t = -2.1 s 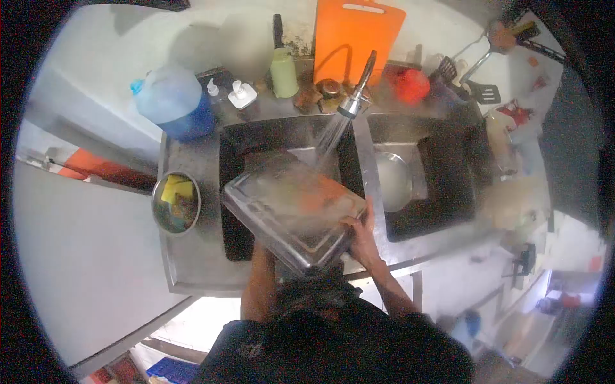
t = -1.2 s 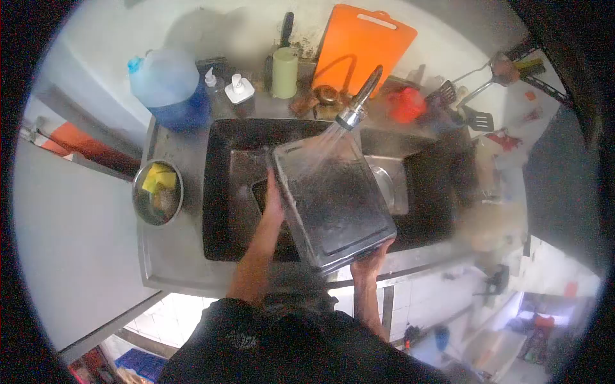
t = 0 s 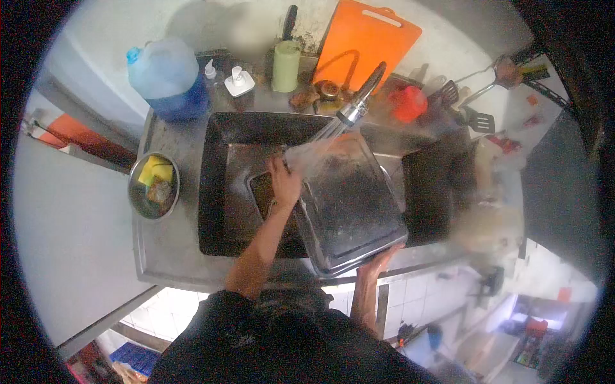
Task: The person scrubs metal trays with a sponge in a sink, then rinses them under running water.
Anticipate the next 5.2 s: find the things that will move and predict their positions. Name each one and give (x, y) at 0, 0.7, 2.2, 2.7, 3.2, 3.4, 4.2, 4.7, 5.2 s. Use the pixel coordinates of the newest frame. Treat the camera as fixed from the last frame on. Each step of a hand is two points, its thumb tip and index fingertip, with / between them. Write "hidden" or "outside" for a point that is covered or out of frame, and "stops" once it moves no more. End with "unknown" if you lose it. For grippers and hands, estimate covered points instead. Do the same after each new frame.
large shallow metal tray: (343, 202) (303, 189) (277, 186) (275, 203) (250, 186) (233, 190) (230, 199) (323, 246) hidden
left hand: (294, 160)/(281, 155) (333, 199)/(325, 175) (192, 193)/(208, 184) (224, 225)/(221, 203) (214, 237)/(198, 215) (202, 241)/(181, 218) (164, 250)/(162, 239) (202, 220)/(210, 198) (259, 227)/(252, 206)
right hand: (404, 245)/(394, 232) (367, 194)/(349, 186) (385, 161)/(361, 157) (313, 190)/(319, 180) (265, 178)/(262, 156) (280, 182)/(280, 163) (311, 160)/(314, 138) (423, 282)/(434, 254) unknown

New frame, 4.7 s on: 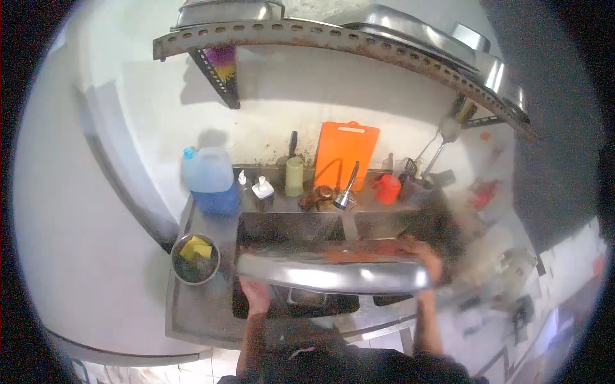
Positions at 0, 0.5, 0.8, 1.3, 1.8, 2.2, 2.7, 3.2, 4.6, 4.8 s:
large shallow metal tray: (334, 270) (481, 167) (556, 72) hidden hidden hidden hidden hidden hidden hidden
small deep metal container: (307, 297) (307, 297) (307, 297) (307, 297) (307, 297) (306, 299) (306, 276) (279, 276) (293, 282) (268, 289)
left hand: (241, 273)/(247, 262) (284, 288)/(277, 275) (291, 294)/(279, 280) (270, 298)/(260, 289) (273, 298)/(266, 290) (272, 297)/(268, 292) (280, 284)/(279, 289) (265, 269)/(278, 269) (290, 281)/(281, 271) (287, 288)/(281, 273)
right hand: (402, 260)/(405, 244) (551, 220)/(550, 207) (551, 77)/(546, 63) (368, 20)/(384, 8) (391, 182)/(382, 176) (316, 301)/(325, 294) (318, 284)/(319, 280) (302, 288)/(301, 290) (310, 284)/(305, 275) (245, 259)/(238, 252)

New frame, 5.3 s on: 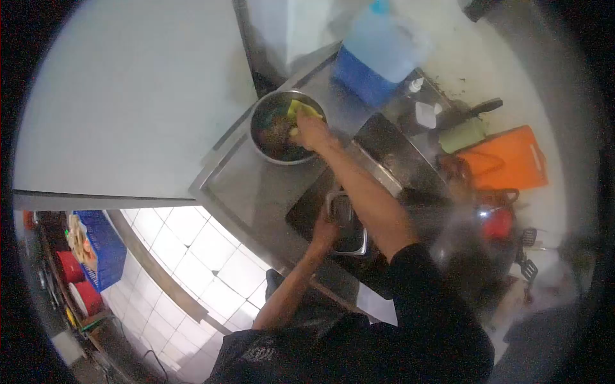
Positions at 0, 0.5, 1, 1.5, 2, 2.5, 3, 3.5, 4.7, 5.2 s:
small deep metal container: (347, 226) (341, 216) (378, 224) (380, 234) (366, 219) (352, 228) (373, 218) (368, 232) (355, 222) (376, 234)
yellow sponge: (300, 119) (353, 189) (366, 209) (378, 228) hidden hidden hidden hidden (405, 221) (412, 223)
left hand: (334, 215)/(332, 196) (332, 207)/(331, 198) (372, 216)/(372, 205) (368, 194)/(372, 199) (360, 209)/(367, 212) (337, 209)/(348, 214) (364, 208)/(369, 207) (350, 208)/(366, 213) (350, 218)/(345, 218) (378, 228)/(371, 224)
right hand: (292, 130)/(298, 110) (359, 196)/(362, 184) (362, 229)/(363, 217) (363, 227)/(364, 216) (345, 238)/(344, 228) (347, 255)/(351, 236) (366, 240)/(367, 222) (399, 228)/(394, 226) (401, 220)/(402, 216) (429, 221)/(424, 216)

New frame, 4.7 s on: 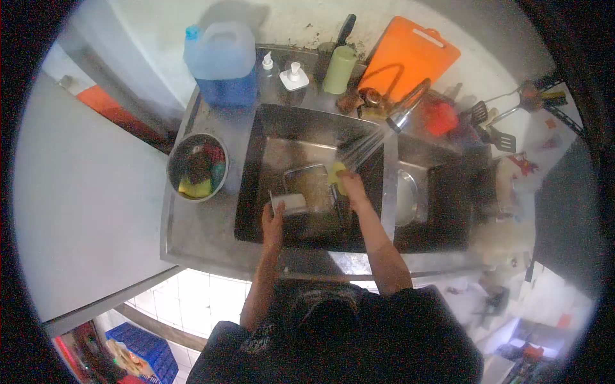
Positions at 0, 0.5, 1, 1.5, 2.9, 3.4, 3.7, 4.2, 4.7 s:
small deep metal container: (288, 204) (309, 202) (299, 204) (303, 189) hidden (315, 218) (298, 200) (290, 208) (300, 208)
yellow sponge: (337, 175) (344, 172) (342, 175) hidden (258, 204) (332, 189) (306, 208) (301, 192) (324, 176)
left hand: (277, 202)/(277, 205) (303, 197)/(298, 197) (289, 200)/(289, 196) (277, 187)/(294, 185) (256, 210)/(270, 206) (292, 206)/(293, 216) (284, 193)/(294, 199) (272, 208)/(281, 204) (270, 212)/(283, 207)
right hand: (330, 177)/(332, 172) (355, 162)/(351, 160) (344, 181)/(346, 171) (299, 199)/(297, 189) (263, 211)/(264, 198) (320, 193)/(322, 184) (301, 214)/(308, 193) (298, 199)/(300, 187) (323, 180)/(324, 176)

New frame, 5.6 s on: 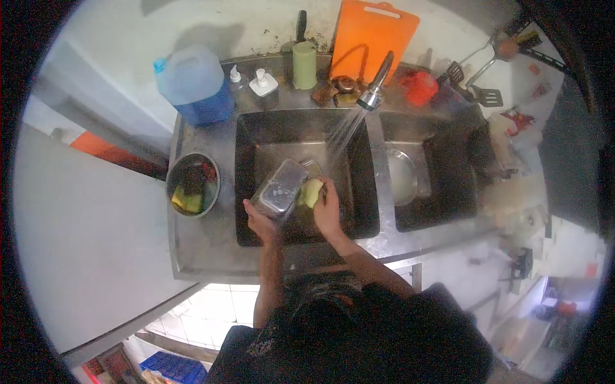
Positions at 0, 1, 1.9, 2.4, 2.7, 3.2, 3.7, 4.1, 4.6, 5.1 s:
small deep metal container: (281, 190) (300, 198) (300, 211) (310, 204) (306, 199) (301, 200) (305, 198) (283, 210) (305, 194) (318, 179)
yellow sponge: (310, 192) (318, 191) hidden hidden hidden hidden hidden (265, 192) (228, 191) (192, 189)
left hand: (244, 201)/(261, 198) (268, 193)/(285, 185) (282, 199)/(289, 200) (311, 210)/(291, 192) (290, 190)/(290, 185) (275, 196)/(289, 192) (278, 188)/(285, 187) (256, 202)/(270, 193) (274, 188)/(288, 185) (298, 175)/(312, 174)
right hand: (320, 192)/(317, 182) (304, 181)/(308, 176) (296, 236)/(293, 235) (315, 185)/(308, 189) (290, 218)/(300, 195) (289, 231)/(297, 212) (278, 229)/(282, 207) (249, 203)/(257, 194) (167, 166)/(171, 153) (323, 183)/(328, 175)

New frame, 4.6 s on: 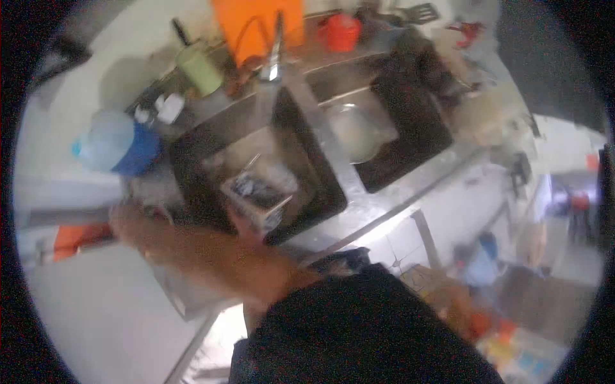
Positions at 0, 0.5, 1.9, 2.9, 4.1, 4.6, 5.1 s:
small deep metal container: (257, 195) (258, 178) (269, 153) (256, 155) (260, 145) (252, 147) (257, 156)
yellow sponge: (181, 230) (152, 245) stops
left hand: (223, 204)/(237, 193) (242, 180)/(256, 172) (259, 165)/(255, 156) (243, 165)/(253, 159) (253, 153)/(259, 149) (235, 165)/(249, 155) (231, 150)/(245, 145)
right hand: (107, 252)/(107, 237) (258, 184)/(263, 171) (289, 162)/(286, 162) (240, 173)/(234, 155) (283, 151)/(274, 151) (259, 156)/(258, 153) (267, 168)/(264, 158)

